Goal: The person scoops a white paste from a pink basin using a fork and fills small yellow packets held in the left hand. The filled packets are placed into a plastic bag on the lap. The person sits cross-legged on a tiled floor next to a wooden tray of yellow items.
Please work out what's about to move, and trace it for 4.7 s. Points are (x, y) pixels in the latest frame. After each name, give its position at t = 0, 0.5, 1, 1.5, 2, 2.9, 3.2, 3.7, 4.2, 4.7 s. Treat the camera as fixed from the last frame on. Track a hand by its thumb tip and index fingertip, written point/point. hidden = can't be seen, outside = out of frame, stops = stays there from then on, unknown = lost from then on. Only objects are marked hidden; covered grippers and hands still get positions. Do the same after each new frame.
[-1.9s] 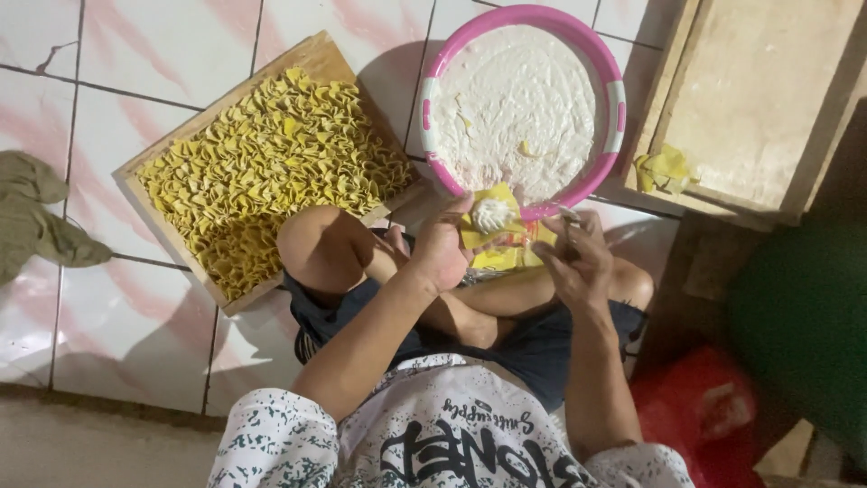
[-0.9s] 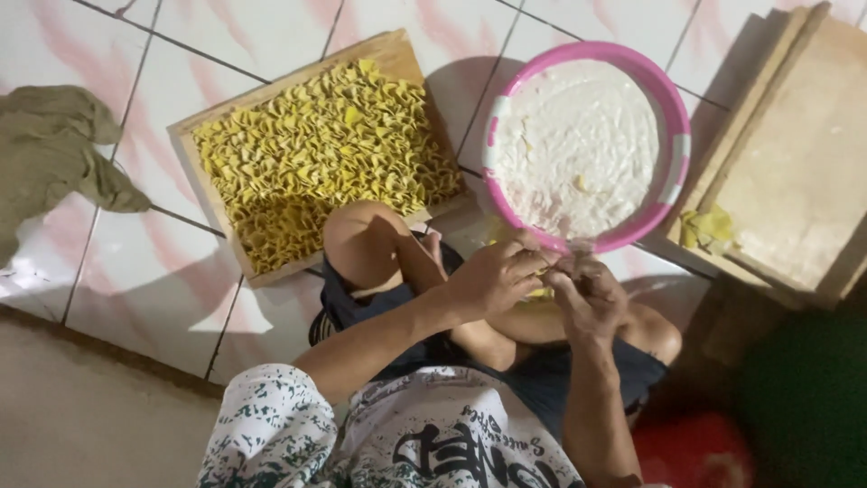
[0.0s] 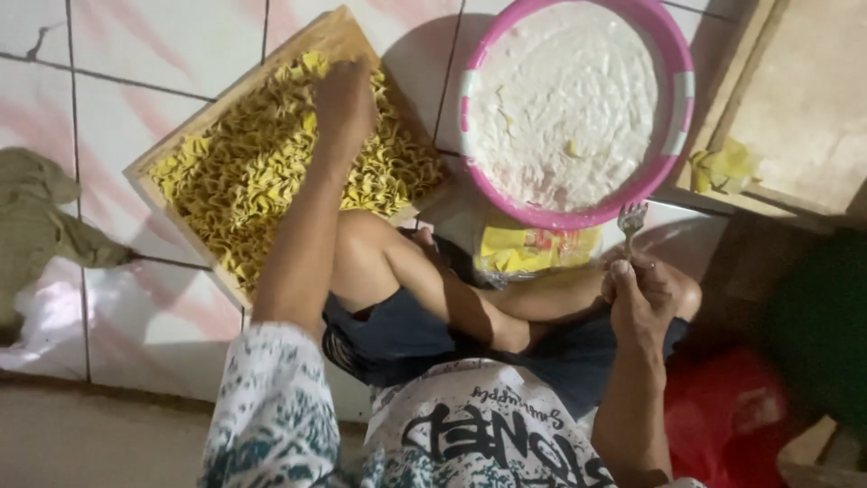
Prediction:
metal fork: (630, 236) (631, 236) (553, 220) (534, 227) (541, 241) (547, 267) (540, 260) (578, 260) (604, 281) (562, 247)
yellow dumpling wrapper: hidden hidden (465, 272) (464, 266) (449, 229) (501, 227) (499, 227) (512, 249) (549, 280) (522, 261)
left hand: (355, 88)/(365, 70) (493, 234)/(496, 235) (462, 233)/(484, 230) (456, 248)/(460, 249) (425, 213)/(440, 206) (489, 225)/(494, 197) (465, 215)/(465, 187) (488, 230)/(499, 218) (532, 294)/(543, 289) (512, 259)/(519, 242)
right hand: (622, 259)/(612, 266) (616, 266)/(619, 256) (563, 237)/(543, 219) (558, 248)/(537, 239) (560, 264)/(549, 245) (564, 294)/(555, 283) (559, 282)/(552, 275) (551, 270)/(561, 261) (565, 280)/(573, 284) (545, 261)/(546, 284)

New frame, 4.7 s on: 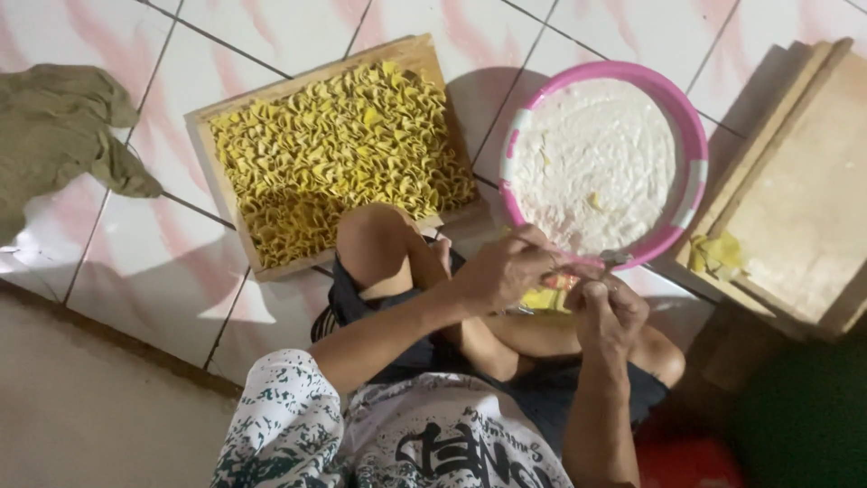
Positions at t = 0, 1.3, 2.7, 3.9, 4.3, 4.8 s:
metal fork: (606, 268) (658, 280) (567, 258) (558, 277) (569, 272) (587, 280)
yellow dumpling wrapper: hidden hidden (491, 214) (539, 230) stops
left hand: (551, 274)/(562, 259) (525, 262)/(526, 264) (483, 193)/(484, 195) (517, 209)/(526, 208) stops
right hand: (588, 277)/(581, 300) (644, 303)/(640, 292) (581, 273)/(568, 259) (571, 303)/(565, 289) (585, 302)/(582, 289) (595, 305)/(597, 295)

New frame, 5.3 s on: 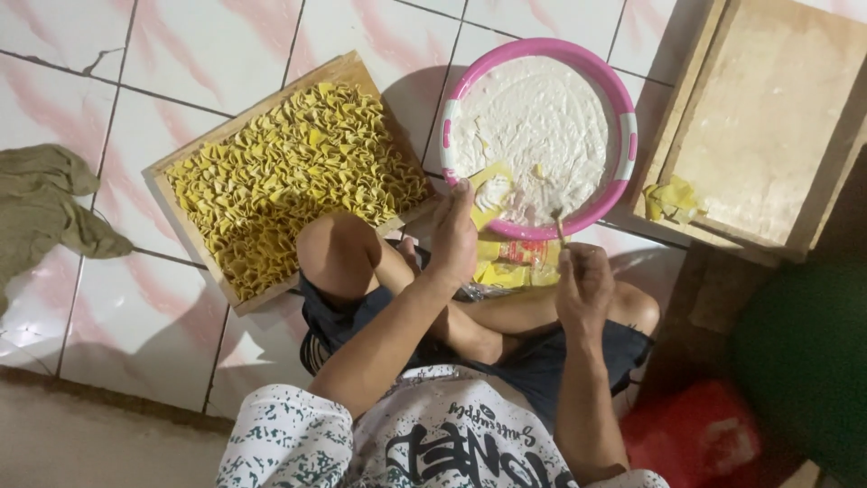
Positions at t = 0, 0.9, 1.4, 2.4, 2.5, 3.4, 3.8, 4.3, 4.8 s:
metal fork: (561, 230) (542, 255) (563, 215) (558, 231) (558, 242) (578, 228) (528, 232) (513, 230) (539, 253)
yellow dumpling wrapper: (489, 194) (489, 199) (512, 220) (494, 219) (493, 224) (465, 218) (452, 213) (473, 233) (483, 232)
left hand: (464, 177)/(474, 172) (466, 176)/(478, 170) (490, 186)/(509, 189) (482, 185)/(496, 197) (486, 198)/(491, 205) (458, 189)/(472, 200) (437, 188)/(450, 194) (472, 202)/(478, 204) (478, 201)/(482, 206)
right hand: (567, 251)/(569, 250) (560, 283)/(556, 285) (538, 230)/(543, 229) (574, 251)/(570, 241) (587, 254)/(578, 243) (593, 248)/(578, 230) (546, 250)/(536, 249) (541, 243)/(540, 234) (525, 244)/(528, 246)

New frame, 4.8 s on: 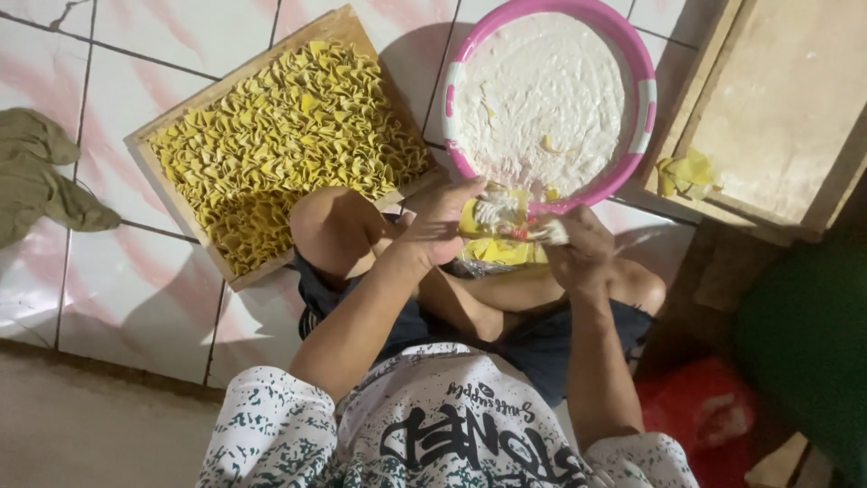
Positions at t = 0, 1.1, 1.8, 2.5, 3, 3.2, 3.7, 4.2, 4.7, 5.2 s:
metal fork: (553, 235) (541, 228) (570, 184) (604, 214) (615, 218) (638, 183) (627, 207) (594, 189) (549, 196) (533, 212)
yellow dumpling wrapper: (494, 213) (515, 218) (427, 163) (377, 85) (349, 40) stops
yellow dumpling wrapper: hidden hidden hidden hidden hidden hidden hidden (500, 224) (471, 231) (455, 222)
left hand: (490, 179)/(493, 184) (513, 228)/(519, 202) (463, 173)/(448, 168) (357, 43)/(364, 31) (333, 32)/outside (419, 95)/(417, 75) (507, 207)/(513, 200) (483, 215)/(484, 206) (464, 207)/(466, 212) (434, 201)/(438, 201)
right hand: (537, 225)/(541, 227) (536, 228)/(547, 220) (545, 215)/(543, 222) (586, 239)/(586, 230) (595, 232)/(596, 230) (615, 211)/(616, 197) (606, 239)/(606, 221) (589, 234)/(601, 211) (558, 215)/(541, 212) (557, 228)/(539, 223)

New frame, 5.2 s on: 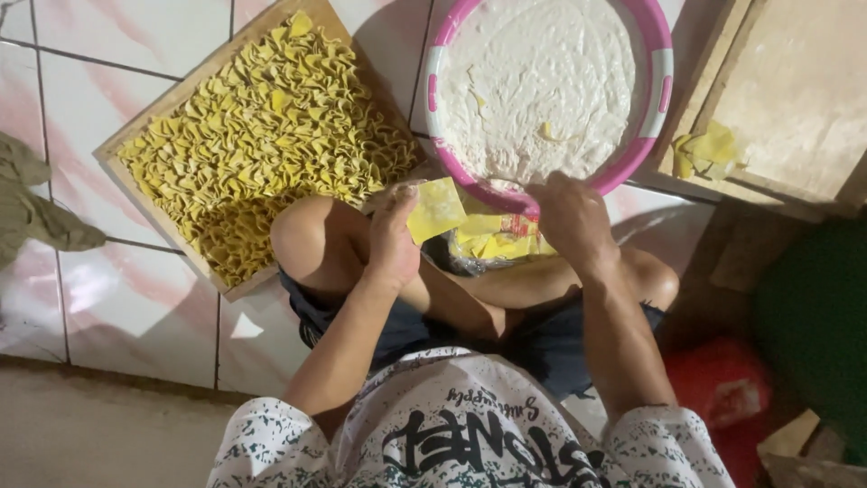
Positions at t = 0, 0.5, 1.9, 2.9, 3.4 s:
metal fork: (522, 190) (542, 179) (558, 195) (529, 208) (539, 213)
yellow dumpling wrapper: (435, 209) (433, 213) (448, 203) (463, 189) (464, 180)
left hand: (409, 188)/(416, 186) (411, 191)/(415, 187) (431, 181)/(437, 180) (442, 171)/(450, 177) (428, 159)/(443, 147)
right hand: (548, 206)/(529, 201) (571, 208)/(568, 210) (578, 217)/(554, 203) (555, 243)/(551, 232) (563, 244)/(554, 236)

